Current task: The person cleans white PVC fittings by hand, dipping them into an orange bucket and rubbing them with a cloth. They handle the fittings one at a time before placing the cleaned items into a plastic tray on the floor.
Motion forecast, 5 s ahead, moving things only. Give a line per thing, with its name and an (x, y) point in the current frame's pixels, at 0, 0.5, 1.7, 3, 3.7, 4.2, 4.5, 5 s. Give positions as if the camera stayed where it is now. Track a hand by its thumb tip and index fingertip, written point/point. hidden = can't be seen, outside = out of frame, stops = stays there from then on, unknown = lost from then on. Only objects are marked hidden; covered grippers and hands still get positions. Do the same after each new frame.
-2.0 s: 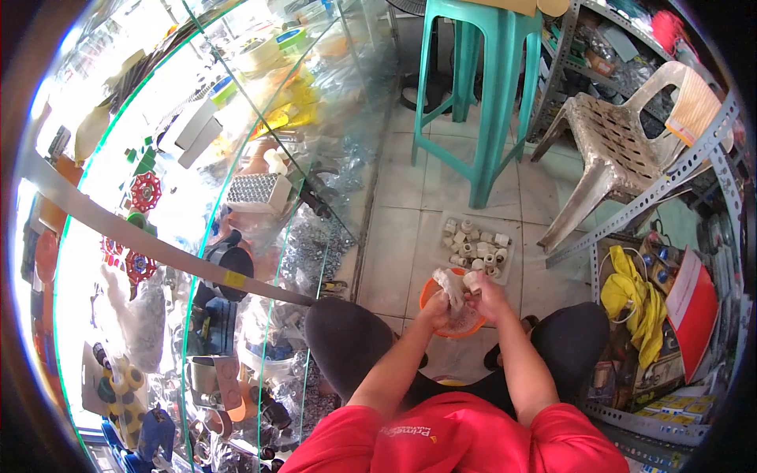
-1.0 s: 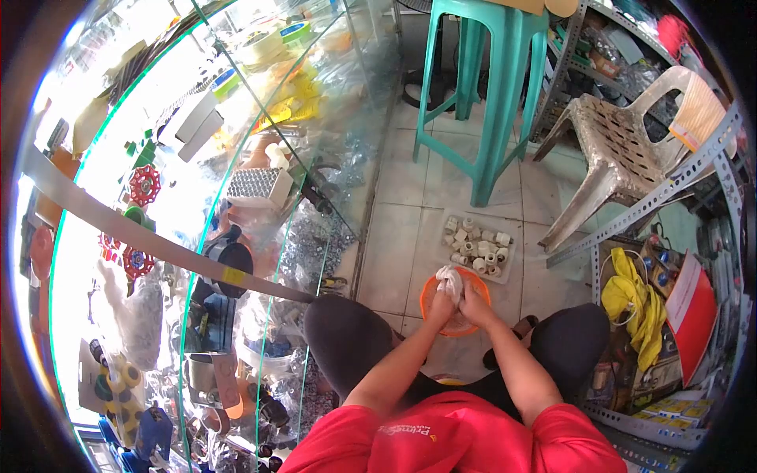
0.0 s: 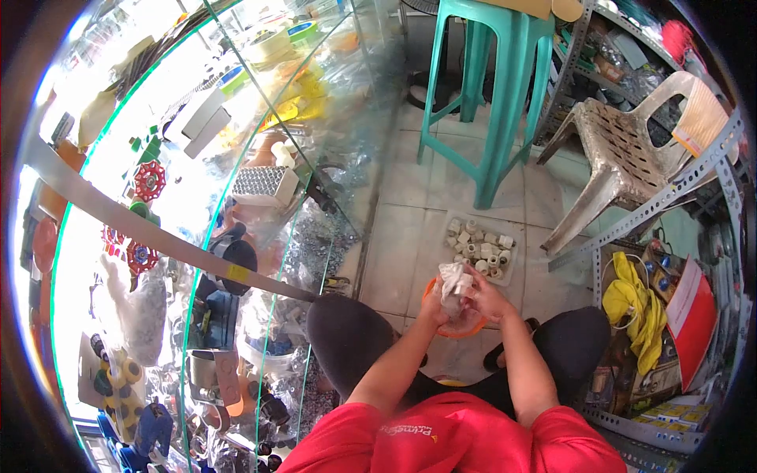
left hand: (443, 278)/(459, 276) (459, 289)/(466, 285) (449, 300)/(447, 297) (456, 289)/(456, 282) (450, 291)/(451, 285) (463, 295)/(466, 282) (455, 295)/(455, 285) (451, 290)/(456, 287)
right hand: (466, 289)/(467, 269) (482, 273)/(478, 271) (460, 295)/(465, 289) (470, 282)/(471, 288) (461, 291)/(463, 287) (479, 276)/(466, 284) (476, 280)/(464, 291) (468, 284)/(468, 282)

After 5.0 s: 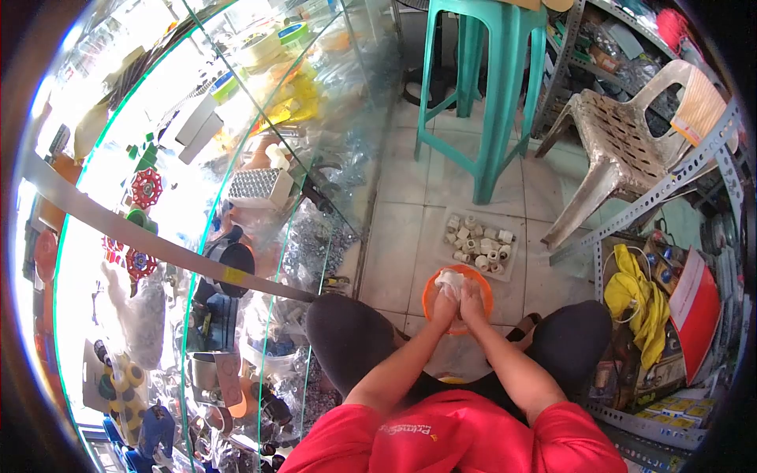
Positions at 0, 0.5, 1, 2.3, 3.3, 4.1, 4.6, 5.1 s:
white cloth rag: (450, 281) (453, 278) (449, 282) (452, 280) (454, 280) (450, 282) (450, 285) (447, 299)
white PVC fitting: hidden hidden hidden (469, 273) (469, 276) (463, 280) (466, 262) (468, 246)
left hand: (451, 287)/(456, 284) (455, 282)/(453, 281) (448, 282)/(453, 279) (451, 281)/(465, 279) (468, 297)/(470, 285) (456, 287)/(461, 282) (453, 298)/(452, 293) (451, 306)/(454, 302)
right hand: (467, 281)/(467, 278) (463, 281)/(458, 281) (454, 292)/(468, 287) (478, 271)/(468, 273) (476, 276)/(473, 274) (466, 282)/(469, 279) (462, 287)/(464, 286) (462, 252)/(471, 246)

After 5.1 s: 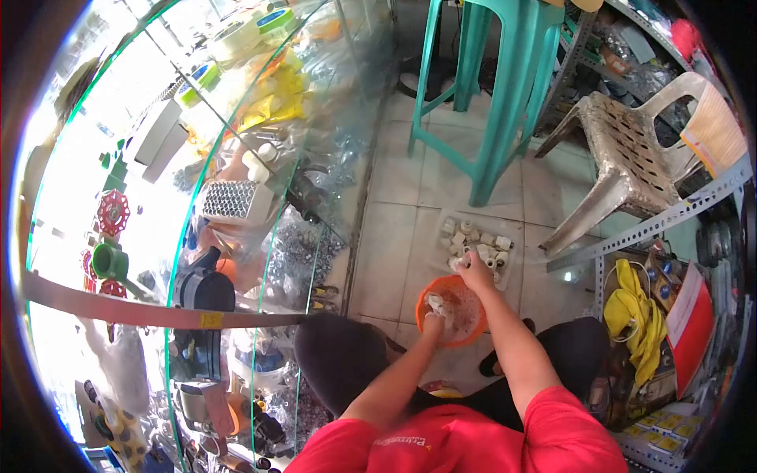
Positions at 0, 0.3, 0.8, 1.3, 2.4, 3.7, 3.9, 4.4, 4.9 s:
left hand: (445, 315)/(448, 310) (435, 305)/(441, 305) (430, 302)/(431, 296) (453, 307)/(455, 301) (442, 301)/(446, 296) (452, 306)/(453, 300) (451, 305)/(459, 300) (454, 306)/(456, 298) (451, 300)/(464, 306)
right hand: (459, 265)/(468, 258) (447, 294)/(445, 290) (449, 307)/(451, 298) (462, 304)/(461, 302) (455, 309)/(461, 296) (463, 301)/(462, 299) (457, 308)/(464, 303) (461, 302)/(466, 293) (480, 286)/(470, 299)

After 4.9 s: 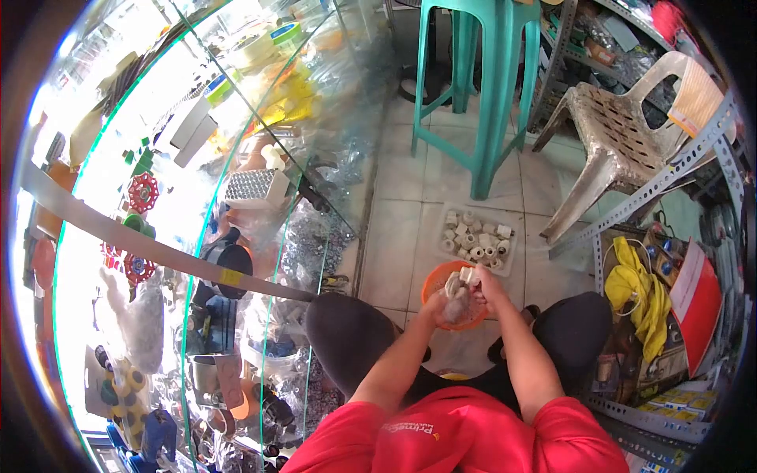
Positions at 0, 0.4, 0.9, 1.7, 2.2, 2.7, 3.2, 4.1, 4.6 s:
white cloth rag: (454, 296) (452, 292) (447, 281) (442, 293) (436, 296) (448, 287) stops
left hand: (454, 280)/(467, 285) (452, 281)/(464, 282) (456, 283)/(459, 274) (443, 291)/(445, 286) (445, 297)/(441, 286) (456, 289)/(451, 279) (458, 287)/(458, 278) (464, 294)/(465, 282) (449, 282)/(453, 276)
right hand: (480, 264)/(472, 278) (480, 267)/(471, 281) (459, 281)/(467, 281) (473, 283)/(469, 279) (466, 273)/(462, 280) (463, 276)/(460, 282) (463, 280)/(460, 283) (465, 281)/(470, 279) (458, 288)/(466, 286)

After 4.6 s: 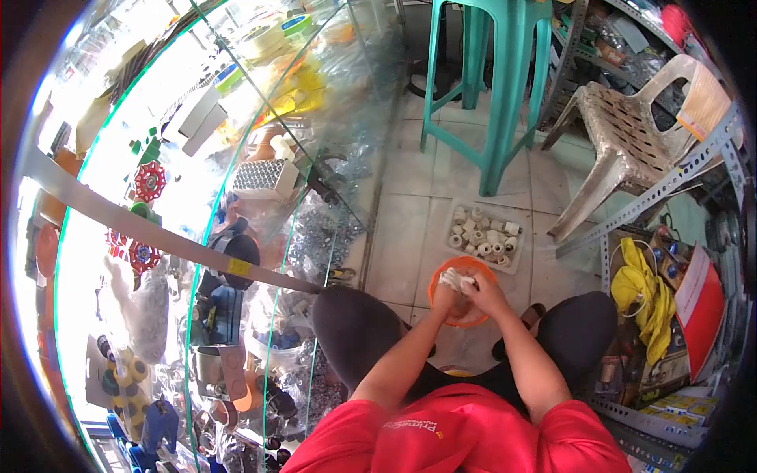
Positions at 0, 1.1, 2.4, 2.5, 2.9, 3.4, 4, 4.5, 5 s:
left hand: (456, 277)/(460, 272) (462, 276)/(471, 278) (461, 278)/(467, 274) (463, 279)/(467, 274) (459, 276)/(468, 275) (459, 278)/(468, 277) (464, 300)/(468, 296) (463, 279)/(470, 281) (471, 290)/(476, 283)
right hand: (466, 283)/(473, 282) (479, 271)/(482, 279) (473, 279)/(474, 268) (473, 277)/(474, 271) (464, 284)/(471, 281) (466, 282)/(473, 282) (481, 273)/(489, 273) (472, 272)/(479, 278) (476, 270)/(483, 278)

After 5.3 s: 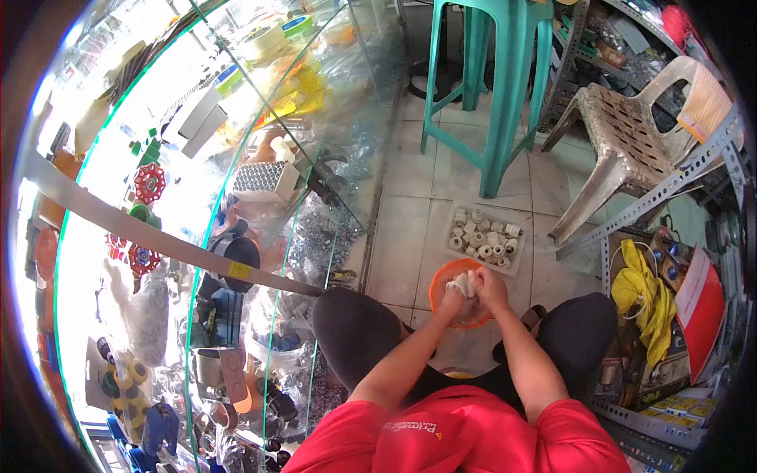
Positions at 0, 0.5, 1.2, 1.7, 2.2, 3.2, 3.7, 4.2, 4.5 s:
white PVC fitting: hidden hidden (466, 276) (473, 271) (469, 274) (473, 285) (466, 285) (488, 221) hidden
left hand: (468, 289)/(472, 280) (471, 292)/(474, 285) (467, 284)/(474, 280) (465, 282)/(469, 277) (462, 284)/(459, 274) (458, 287)/(459, 287) (458, 290)/(459, 287) (467, 284)/(462, 276) (454, 278)/(455, 281)
right hand: (473, 272)/(478, 278) (475, 271)/(480, 278) (472, 275)/(471, 272) (485, 267)/(476, 269) (471, 275)/(472, 276) (476, 278)/(475, 283) (464, 291)/(462, 281) (488, 228)/(492, 215) (476, 239)/(481, 227)

